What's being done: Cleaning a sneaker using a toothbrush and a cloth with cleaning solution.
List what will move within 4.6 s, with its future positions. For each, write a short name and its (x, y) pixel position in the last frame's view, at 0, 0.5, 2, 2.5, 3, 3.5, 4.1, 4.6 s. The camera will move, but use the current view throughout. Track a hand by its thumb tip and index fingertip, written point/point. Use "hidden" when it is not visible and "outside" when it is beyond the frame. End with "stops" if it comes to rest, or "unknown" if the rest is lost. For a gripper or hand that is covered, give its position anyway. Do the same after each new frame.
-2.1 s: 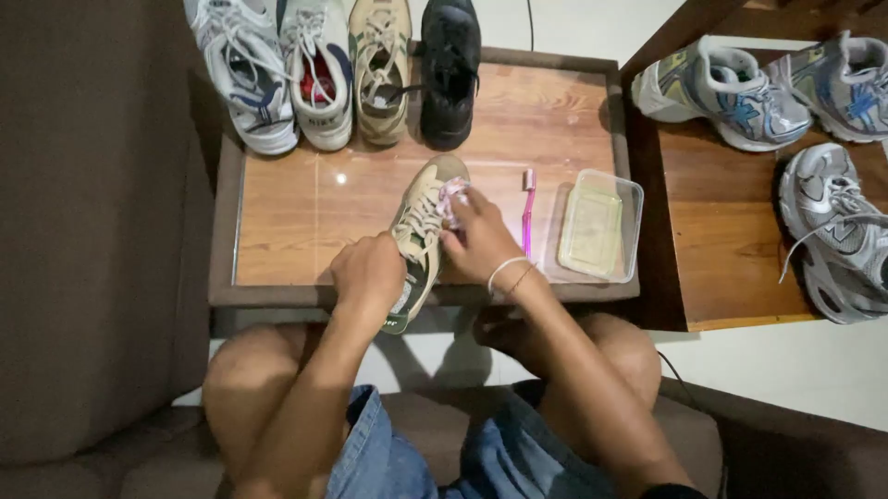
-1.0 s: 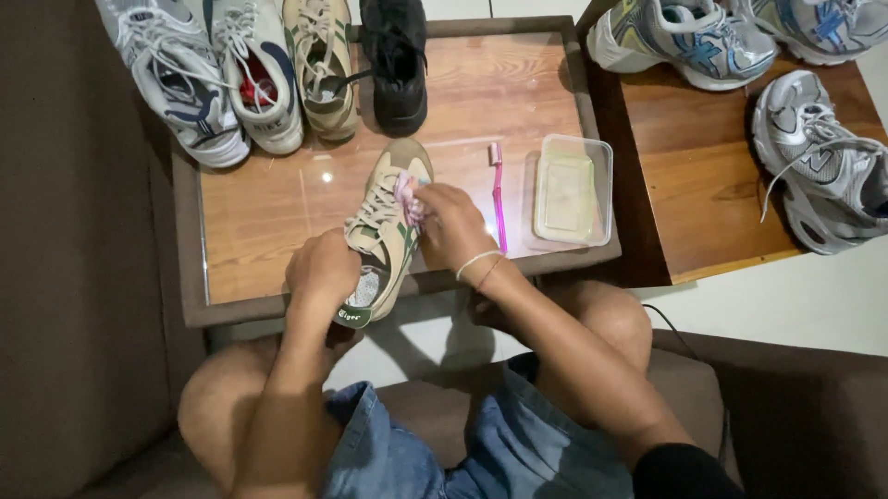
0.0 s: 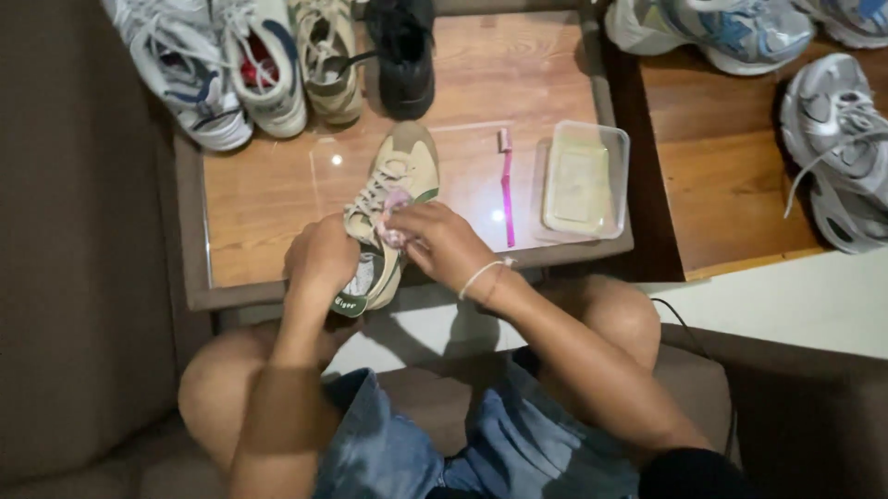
beige sneaker with green stripes: (388, 219) (384, 217) (391, 230) (389, 242) (389, 251) (399, 260) (396, 244) (403, 236)
pink patterned cloth: (394, 218) (401, 209) (375, 178) (368, 189) (389, 182) (392, 201) (419, 135) (396, 241)
left hand: (345, 235)/(347, 230) (347, 237)/(352, 234) (382, 269)/(363, 238) (391, 294)/(362, 257) (399, 304)/(340, 284) (406, 316)/(358, 291) (389, 302)/(350, 284) (393, 302)/(351, 277)
right hand: (406, 244)/(383, 224) (418, 234)/(397, 217) (392, 176)/(362, 173) (369, 192)/(360, 178) (404, 188)/(405, 185) (392, 234)/(389, 233) (467, 170)/(447, 160) (460, 240)/(422, 215)

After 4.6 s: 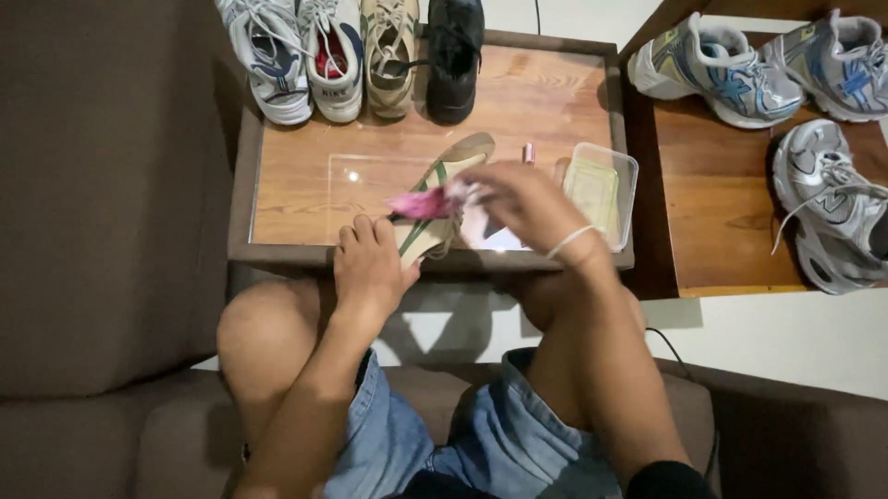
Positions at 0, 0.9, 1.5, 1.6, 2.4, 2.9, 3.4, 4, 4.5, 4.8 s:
beige sneaker with green stripes: (433, 211) (429, 191) (426, 205) (424, 207) (417, 209) (419, 210) (419, 211) (419, 207) (430, 200) (423, 211)
pink patterned cloth: (433, 202) (390, 184) (406, 193) (448, 170) (433, 144) (428, 152) (424, 169) (390, 190) (396, 229) (432, 162)
right hand: (487, 210)/(460, 182) (403, 219)/(389, 218) (434, 209)/(421, 205) (485, 179)/(472, 174) (447, 157)/(442, 141) (457, 173)/(445, 154) (438, 196)/(427, 180) (416, 200)/(408, 196) (404, 235)/(388, 230) (469, 173)/(457, 162)

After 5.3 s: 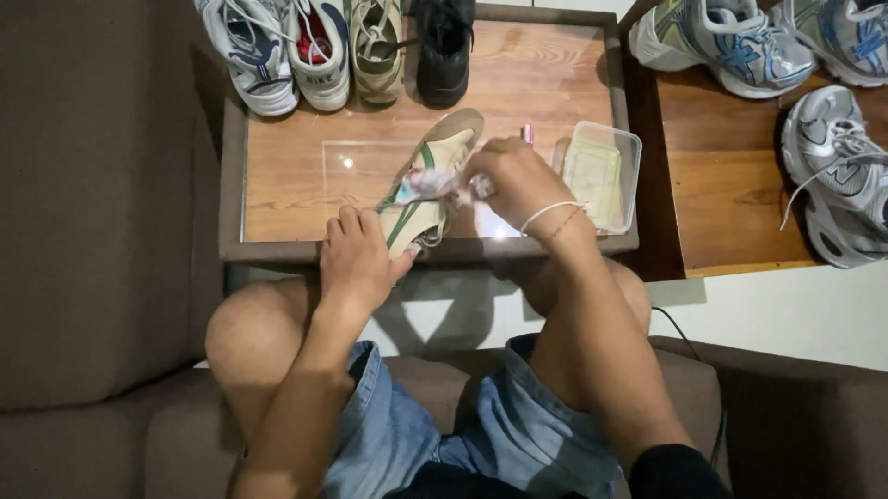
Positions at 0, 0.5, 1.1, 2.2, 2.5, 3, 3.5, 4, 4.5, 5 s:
beige sneaker with green stripes: (420, 198) (408, 197) (410, 201) (405, 201) (409, 195) (403, 205) (404, 207) (408, 202) (399, 198) (398, 199)
pink patterned cloth: (436, 184) (419, 152) (426, 139) (418, 132) (377, 178) (394, 146) (401, 148) (419, 165) (417, 137) (411, 135)
left hand: (411, 258)/(369, 228) (406, 251)/(363, 223) (411, 255)/(365, 227) (403, 254)/(362, 225) (401, 268)/(360, 228) (402, 258)/(344, 228) stops
right hand: (486, 197)/(468, 187) (393, 171)/(410, 148) (434, 152)/(420, 130) (438, 148)/(424, 138) (403, 181)/(387, 183) (426, 160)/(414, 148) (442, 145)/(437, 132) (458, 171)/(458, 171) (403, 162)/(414, 133) (414, 166)/(399, 146)

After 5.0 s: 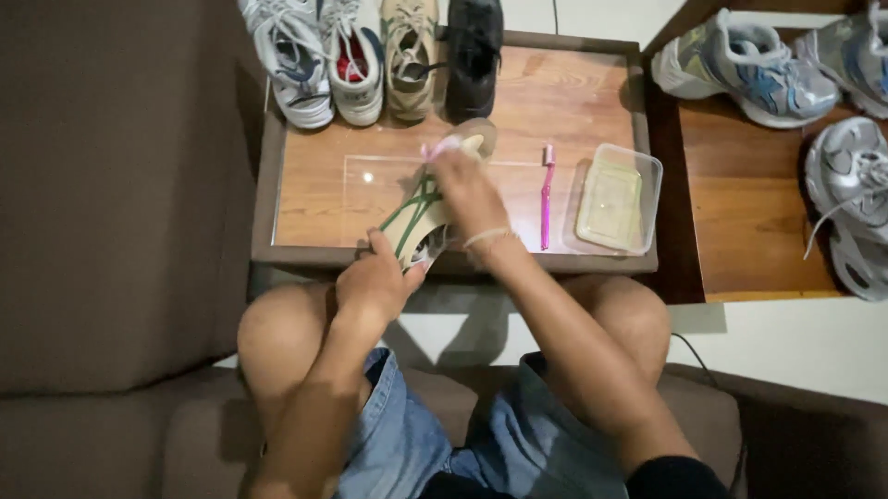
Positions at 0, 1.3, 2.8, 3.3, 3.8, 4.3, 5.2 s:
beige sneaker with green stripes: (425, 211) (428, 213) (424, 192) (437, 193) (428, 195) (435, 195) (423, 193)
pink patterned cloth: (441, 150) (441, 164) (487, 142) (425, 214) (402, 227) (409, 224) (409, 219)
left hand: (422, 265)/(371, 235) (421, 269)/(370, 235) (409, 229)/(398, 233) (395, 256)/(397, 237) (398, 241)/(396, 231) (402, 252)/(402, 218) (395, 263)/(389, 221)
right hand: (442, 180)/(429, 160) (450, 171)/(443, 155) (511, 155)/(500, 130) (415, 246)/(404, 239) (409, 248)/(395, 241) (413, 240)/(402, 224) (418, 241)/(410, 234)

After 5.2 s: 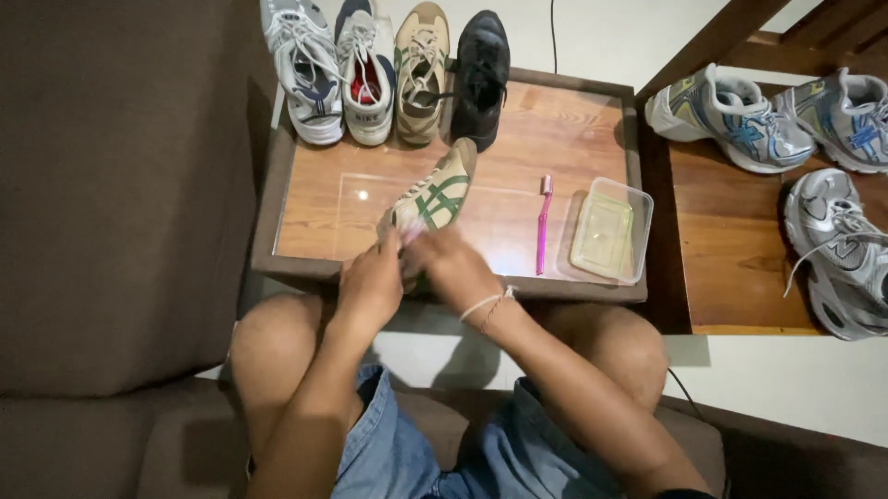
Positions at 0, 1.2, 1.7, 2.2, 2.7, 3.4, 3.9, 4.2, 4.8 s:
beige sneaker with green stripes: (427, 211) (440, 220) (460, 229) (447, 229) (437, 219) (438, 211) (439, 211) (438, 221) (436, 223)
pink patterned cloth: (412, 236) (436, 228) (491, 187) (486, 185) (434, 211) (407, 247) (405, 239) (442, 211) (447, 196)
left hand: (396, 277)/(393, 236) (415, 274)/(414, 246) (450, 298)/(445, 289) (420, 271)/(411, 276) (408, 257)/(401, 260) (405, 266)/(400, 268) (401, 262)/(396, 268) (405, 263)/(402, 262) (408, 262)/(404, 265)
right hand: (419, 258)/(412, 250) (452, 225)/(446, 222) (496, 208)/(492, 196) (495, 210)/(492, 188) (453, 221)/(449, 209) (416, 271)/(411, 263) (414, 276)/(402, 254) (455, 240)/(455, 205) (442, 234)/(441, 211)

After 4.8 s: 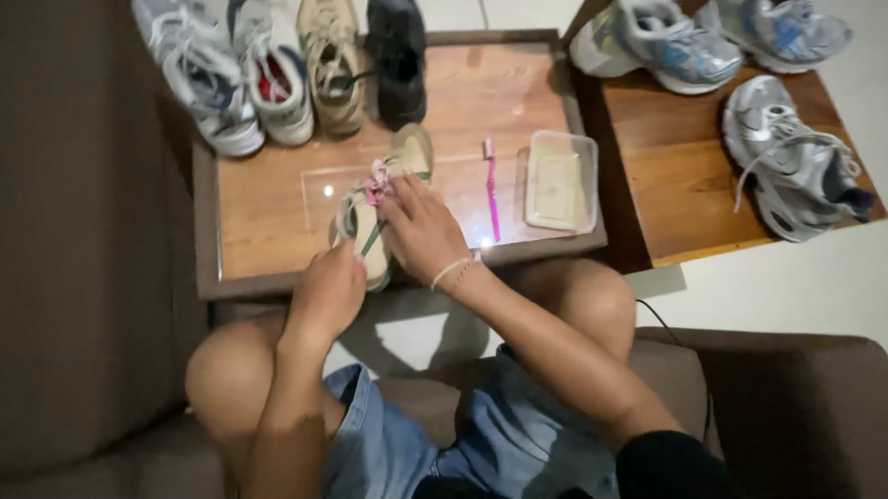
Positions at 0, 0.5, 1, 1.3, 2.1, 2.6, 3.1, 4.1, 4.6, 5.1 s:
pink patterned cloth: (380, 182) (423, 131) (415, 135) (420, 157) (419, 154) (423, 190) (402, 164) (354, 231) (354, 236) (356, 262)
left hand: (356, 257)/(355, 260) (365, 270)/(366, 262) (366, 269)/(365, 266) (377, 268)/(373, 263) (396, 262)/(381, 225) (372, 247)/(352, 215) (371, 250)/(348, 211) (348, 243)/(328, 210) stops
right hand: (385, 221)/(377, 198) (436, 146)/(437, 116) (424, 190)/(411, 179) (420, 164)/(411, 168) (421, 173)/(415, 144) (440, 199)/(419, 181) (414, 173)/(399, 156) (364, 265)/(351, 249) (361, 269)/(355, 256) (349, 281)/(346, 267)

